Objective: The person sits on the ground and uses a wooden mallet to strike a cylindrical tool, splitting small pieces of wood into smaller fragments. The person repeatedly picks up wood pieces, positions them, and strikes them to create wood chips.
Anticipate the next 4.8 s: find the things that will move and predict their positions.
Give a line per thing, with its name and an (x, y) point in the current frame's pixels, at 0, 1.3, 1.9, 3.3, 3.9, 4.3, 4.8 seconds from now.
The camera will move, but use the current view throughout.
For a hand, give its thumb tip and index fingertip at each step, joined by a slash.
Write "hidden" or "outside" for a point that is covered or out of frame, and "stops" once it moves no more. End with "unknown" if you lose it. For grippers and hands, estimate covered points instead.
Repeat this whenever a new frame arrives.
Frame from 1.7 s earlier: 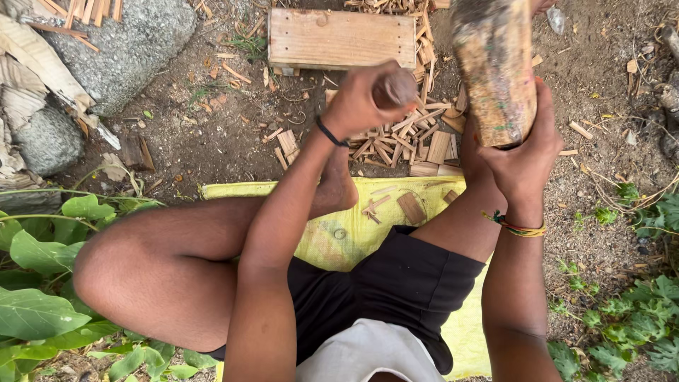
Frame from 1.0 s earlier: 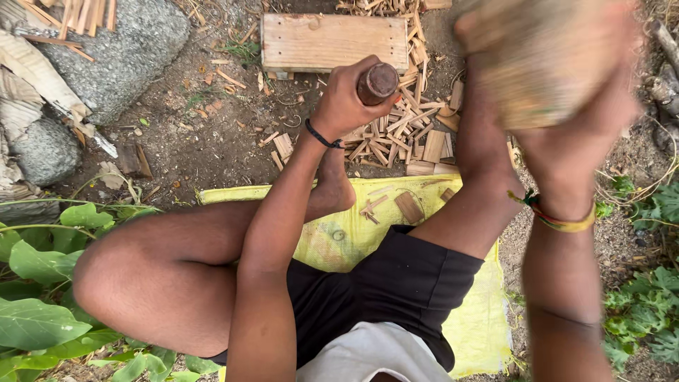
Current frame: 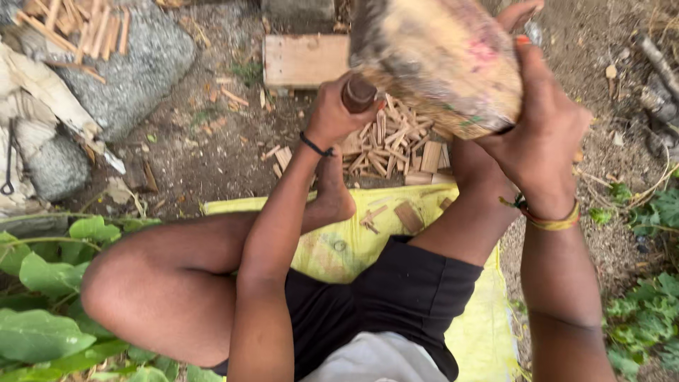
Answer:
wooden mallet: (456, 76) (468, 95) (504, 86) (407, 116) (406, 122) (478, 181) (485, 250)
chisel with round brown handle: (359, 93) (364, 102) (355, 101) hidden hidden (355, 98) (427, 147)
left hand: (382, 108)/(368, 87) (387, 116)/(370, 100) (379, 115)/(363, 102) (355, 141)/(350, 112) (350, 137)/(331, 115) (382, 110)/(367, 96) (452, 163)/(437, 141)
right hand: (458, 113)/(526, 47) (476, 141)/(522, 87) (473, 114)/(566, 50) (449, 144)/(439, 81) (436, 165)/(441, 97) (467, 231)/(509, 189) (464, 290)/(498, 267)

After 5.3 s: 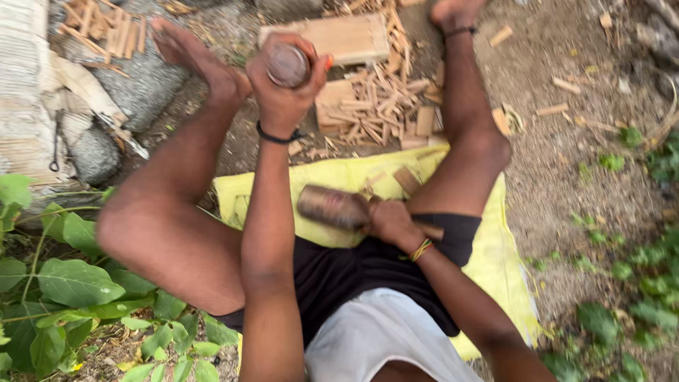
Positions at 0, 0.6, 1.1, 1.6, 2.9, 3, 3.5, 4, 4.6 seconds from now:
wooden mallet: (350, 212) (337, 204) stops
chisel with round brown handle: (286, 64) (220, 58) (224, 50) (167, 46) (213, 28) (213, 28) (175, 46) (193, 42) (225, 58)
small flat wood piece: hidden hidden hidden hidden hidden hidden hidden (326, 89) (359, 76)
bunch of split wood chips: (284, 122) (284, 122) (283, 120) (282, 118) (399, 62) hidden hidden hidden hidden
left hand: (326, 57)/(306, 51) (251, 45)/(206, 39) (248, 33)/(227, 31) (189, 19)/(172, 23) (239, 10)/(226, 12) (239, 11)/(225, 12) (201, 22)/(183, 25) (221, 22)/(204, 23) (257, 41)/(215, 32)
right hand: (363, 234)/(357, 197) (333, 100)/(330, 74) (375, 59)/(373, 43) (265, 137)/(274, 117) (381, 68)/(385, 53) (343, 81)/(346, 69) (274, 120)/(283, 116) (326, 87)/(329, 91) (353, 76)/(353, 76)

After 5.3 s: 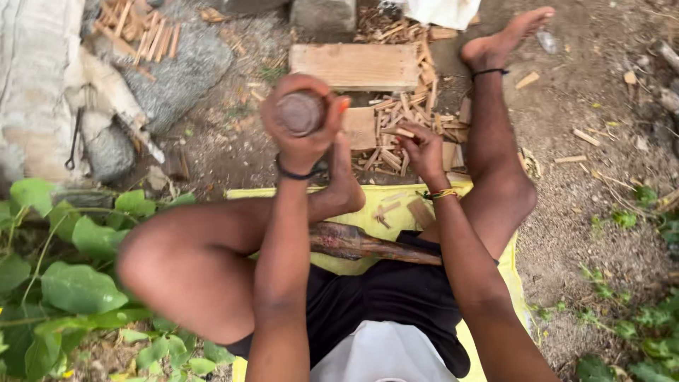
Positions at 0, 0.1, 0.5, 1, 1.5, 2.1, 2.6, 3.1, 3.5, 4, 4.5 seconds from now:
wooden mallet: (361, 243) (361, 243) (361, 243) (361, 243) (355, 247) (355, 244) (391, 251) (603, 121) (586, 120) (487, 45) (441, 65)
chisel with round brown handle: (300, 112) (313, 112) (344, 85) (352, 82) (368, 85) (384, 85) (369, 38) (402, 54) (404, 60) (406, 75) (386, 88)
left hand: (342, 100)/(323, 91) (350, 98)/(332, 84) (371, 78)/(351, 68) (377, 79)/(357, 64) (396, 85)/(377, 67) (405, 97)/(392, 76) (395, 51)/(383, 41) (416, 68)/(405, 47) (421, 70)/(408, 52) (419, 84)/(412, 59) (402, 95)/(393, 77)
right hand: (401, 141)/(398, 127) (394, 140)/(390, 128) (373, 126)/(368, 124) (360, 125)/(362, 122) (366, 257)/(367, 229) (370, 259)/(361, 220) (424, 281)/(415, 234) (500, 182)/(533, 158) (565, 94)/(612, 76) (489, 92)/(532, 20) (461, 101)/(483, 42)

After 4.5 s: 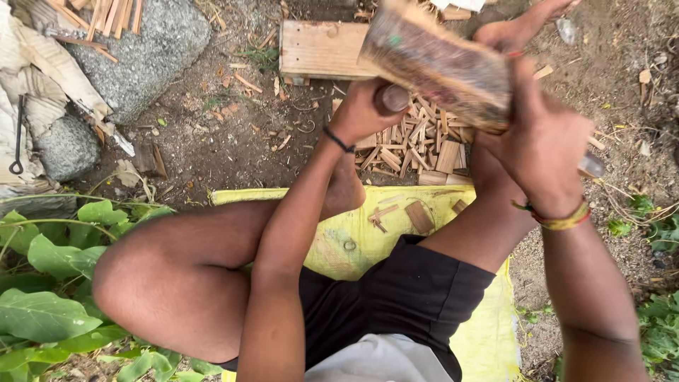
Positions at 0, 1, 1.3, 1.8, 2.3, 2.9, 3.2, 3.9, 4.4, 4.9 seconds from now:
wooden mallet: (456, 76) (517, 76) (439, 94) (528, 81) (457, 88) (514, 89) (526, 87) (552, 92) (555, 71) (564, 80)
chisel with round brown handle: (392, 100) (381, 101) (376, 100) (368, 100) (373, 97) (389, 92) (384, 92) (368, 42) (386, 73) (375, 77)
left hand: (410, 109)/(401, 87) (398, 114)/(386, 97) (397, 112)/(384, 83) (394, 103)/(380, 87) (393, 104)/(380, 88) (406, 108)/(395, 80) (409, 109)/(395, 82) (401, 68)/(392, 43) (409, 89)/(395, 60) (400, 94)/(390, 74)
right hand: (480, 126)/(517, 66) (500, 111)/(580, 56) (460, 124)/(497, 67) (498, 126)/(586, 79) (463, 145)/(517, 80) (477, 140)/(530, 102) (482, 143)/(520, 116) (494, 143)/(542, 109) (523, 105)/(586, 61) (530, 122)/(634, 58)

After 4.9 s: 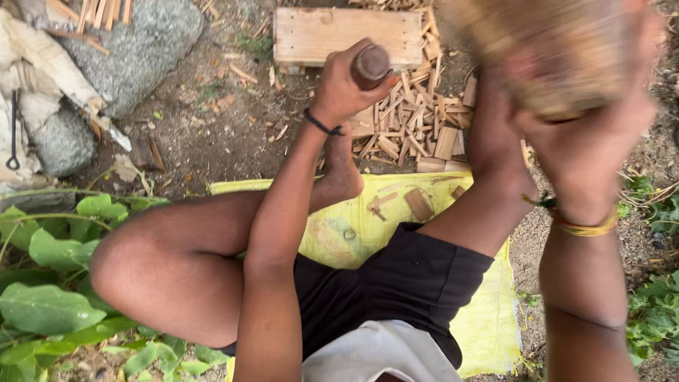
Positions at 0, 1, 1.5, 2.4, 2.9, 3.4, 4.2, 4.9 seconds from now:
wooden mallet: (552, 58) (552, 66) (573, 69) (526, 78) (523, 79) (520, 78) (536, 77) (449, 75)
chisel with round brown handle: (369, 67) (400, 90) (369, 89) (397, 79) (378, 69) (396, 70) (399, 75) hidden
left hand: (394, 83)/(384, 64) (409, 107)/(407, 81) (387, 106)/(376, 88) (410, 98)/(405, 71) (405, 81)/(388, 61) (416, 91)/(404, 66) (416, 91)/(408, 64) (398, 104)/(385, 66)
right hand: (522, 105)/(619, 35) (512, 125)/(606, 72) (526, 128)/(629, 75) (489, 139)/(566, 89) (489, 138)/(561, 90) (490, 141)/(573, 89) (493, 136)/(573, 91) (473, 114)/(548, 32)

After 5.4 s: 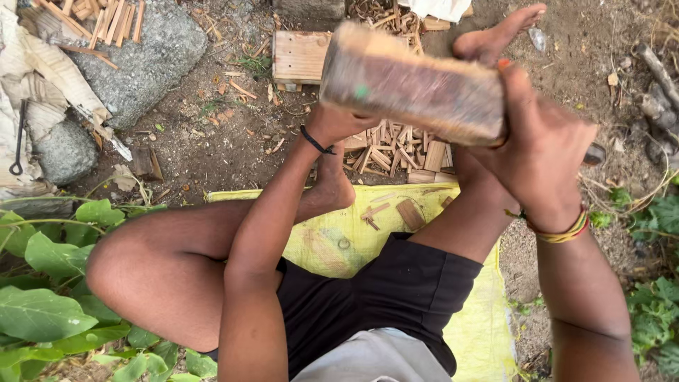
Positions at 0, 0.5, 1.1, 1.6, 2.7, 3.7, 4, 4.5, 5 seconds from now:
wooden mallet: (435, 93) (422, 95) (409, 86) (409, 109) (497, 316) (508, 287) stops
chisel with round brown handle: hidden hidden hidden hidden (437, 129) (272, 114) (271, 112) (276, 118) (283, 119)
left hand: (382, 119)/(370, 94) (375, 114)/(364, 85) (366, 115)/(354, 99) (360, 119)/(345, 92) (472, 148)/(458, 135) (309, 116)/(299, 113) (305, 115)/(295, 112) (308, 119)/(297, 115) (313, 119)/(303, 116)
right hand: (456, 134)/(506, 69) (466, 138)/(486, 60) (440, 126)/(479, 48) (438, 155)/(458, 86) (476, 332)/(493, 340) (371, 181)/(383, 155) (345, 180)/(339, 141) (354, 163)/(348, 155) (355, 167)/(361, 139)

